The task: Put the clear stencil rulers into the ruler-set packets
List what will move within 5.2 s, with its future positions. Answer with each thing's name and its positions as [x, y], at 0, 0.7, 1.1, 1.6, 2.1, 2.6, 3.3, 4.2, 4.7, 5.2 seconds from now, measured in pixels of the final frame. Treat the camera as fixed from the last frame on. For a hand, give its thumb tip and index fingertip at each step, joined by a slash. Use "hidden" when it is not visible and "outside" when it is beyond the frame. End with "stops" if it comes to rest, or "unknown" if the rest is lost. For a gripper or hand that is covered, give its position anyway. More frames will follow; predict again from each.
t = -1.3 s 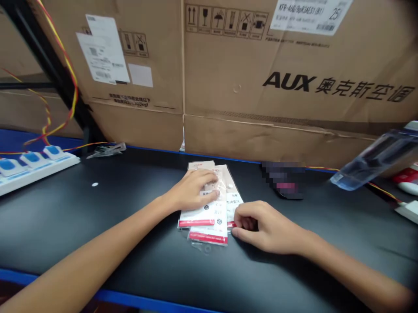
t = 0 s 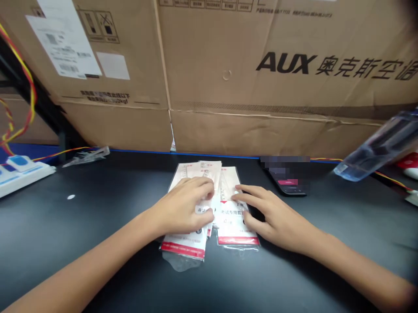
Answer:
ruler-set packet with red and white label: [234, 209] [241, 221] [247, 241] [247, 256] [248, 263] [248, 255] [246, 254] [244, 253] [251, 249] [251, 249]
ruler-set packet with red and white label: [191, 213] [185, 209] [192, 188] stops
ruler-set packet with red and white label: [176, 187] [164, 192] [167, 195] stops
left hand: [208, 211]/[212, 203] [213, 204]/[214, 200] [236, 234]/[243, 217] [241, 259]/[241, 231] [243, 265]/[239, 242] [242, 263]/[240, 238] [236, 259]/[237, 207] [238, 258]/[234, 204] [248, 263]/[251, 209] [247, 267]/[254, 207]
right hand: [247, 215]/[233, 201] [248, 208]/[242, 203] [249, 219]/[245, 219] [242, 246]/[253, 242] [237, 249]/[252, 250] [261, 244]/[271, 252] [267, 242]/[260, 236] [262, 237]/[250, 203] [257, 232]/[257, 228] [269, 242]/[250, 224]

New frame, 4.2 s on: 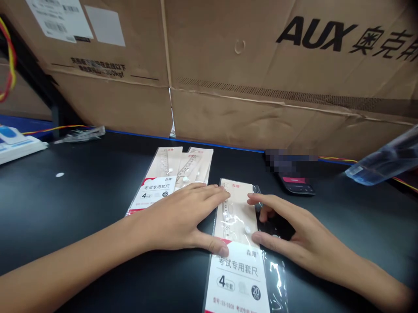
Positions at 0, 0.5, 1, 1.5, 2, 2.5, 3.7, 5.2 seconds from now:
ruler-set packet with red and white label: [237, 250] [246, 248] [247, 247] [242, 249] [240, 249] [239, 246] [219, 212] [225, 175]
clear stencil ruler: hidden hidden hidden [248, 219] [256, 236] [262, 237] [269, 215] [254, 173]
left hand: [230, 257]/[232, 198] [241, 264]/[250, 206] [240, 269]/[255, 204] [234, 269]/[243, 208] [232, 265]/[236, 213] [231, 254]/[232, 207] [207, 210]/[228, 202] [229, 223]/[233, 203]
right hand: [259, 236]/[250, 199] [255, 230]/[255, 226] [268, 243]/[247, 222] [265, 242]/[252, 233] [269, 253]/[274, 255] [276, 258]/[276, 251] [284, 240]/[271, 216] [268, 213]/[258, 199]

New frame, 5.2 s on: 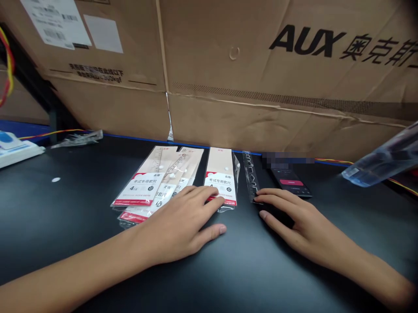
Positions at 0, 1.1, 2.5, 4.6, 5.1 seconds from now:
ruler-set packet with red and white label: [163, 190] [159, 211] [231, 270] hidden [235, 211]
left hand: [226, 227]/[230, 207] [191, 185]/[186, 184] outside/[259, 255] unknown
right hand: [265, 217]/[255, 202] [267, 228]/[255, 207] outside/[254, 307] unknown

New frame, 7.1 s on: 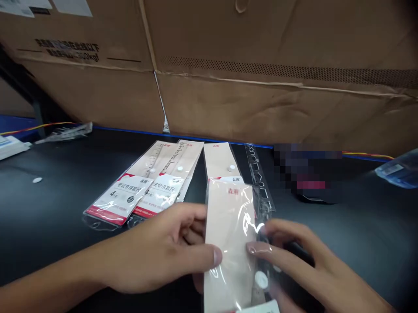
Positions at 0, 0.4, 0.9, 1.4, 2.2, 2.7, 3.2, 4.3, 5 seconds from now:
ruler-set packet with red and white label: [232, 256] [222, 227] [220, 230] [209, 226] [228, 193] [224, 187] [231, 188] [235, 187] [235, 186]
clear stencil ruler: [266, 239] [265, 208] [256, 217] [265, 232] [263, 199] [261, 191] [261, 183] [260, 180] [262, 179]
left hand: [231, 261]/[239, 247] [207, 192]/[209, 193] [207, 200]/[199, 165] [203, 187]/[199, 163] [217, 212]/[214, 169] [218, 253]/[212, 180] [219, 246]/[219, 183] [210, 229]/[220, 193] [210, 229]/[220, 192]
right hand: [280, 266]/[255, 240] [273, 238]/[266, 197] [272, 260]/[257, 209] [275, 278]/[264, 208] [274, 243]/[263, 213] [276, 235]/[263, 207] [276, 231]/[260, 202] stops

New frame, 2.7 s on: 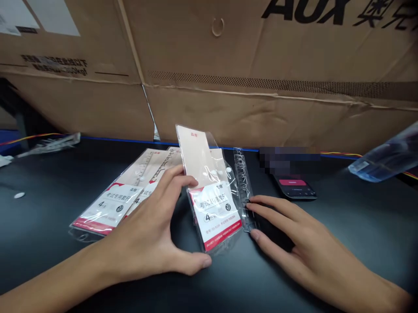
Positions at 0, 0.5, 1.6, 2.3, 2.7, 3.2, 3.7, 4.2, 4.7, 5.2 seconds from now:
ruler-set packet with red and white label: [209, 191] [216, 192] [220, 190] stops
clear stencil ruler: [245, 193] [245, 186] [244, 183] [246, 181] [246, 182] [245, 182] stops
left hand: [204, 255]/[198, 186] [206, 248]/[205, 188] [198, 233]/[207, 198] stops
right hand: [260, 234]/[247, 208] [259, 230]/[245, 203] [260, 231]/[245, 202] [260, 229]/[245, 201] [260, 227]/[245, 201] [259, 228]/[245, 201] [260, 221]/[247, 202] [260, 211]/[248, 203] stops

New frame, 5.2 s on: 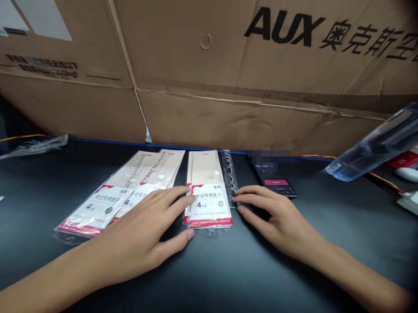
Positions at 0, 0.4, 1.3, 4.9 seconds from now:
ruler-set packet with red and white label: [152, 183] [152, 183] [148, 199] [206, 281]
ruler-set packet with red and white label: [104, 197] [104, 197] [96, 197] [99, 209]
left hand: [188, 233]/[198, 198] [188, 233]/[198, 198] [169, 190]/[165, 182] outside/[215, 237]
right hand: [244, 209]/[233, 203] [245, 209]/[233, 204] [245, 218]/[234, 201] unknown

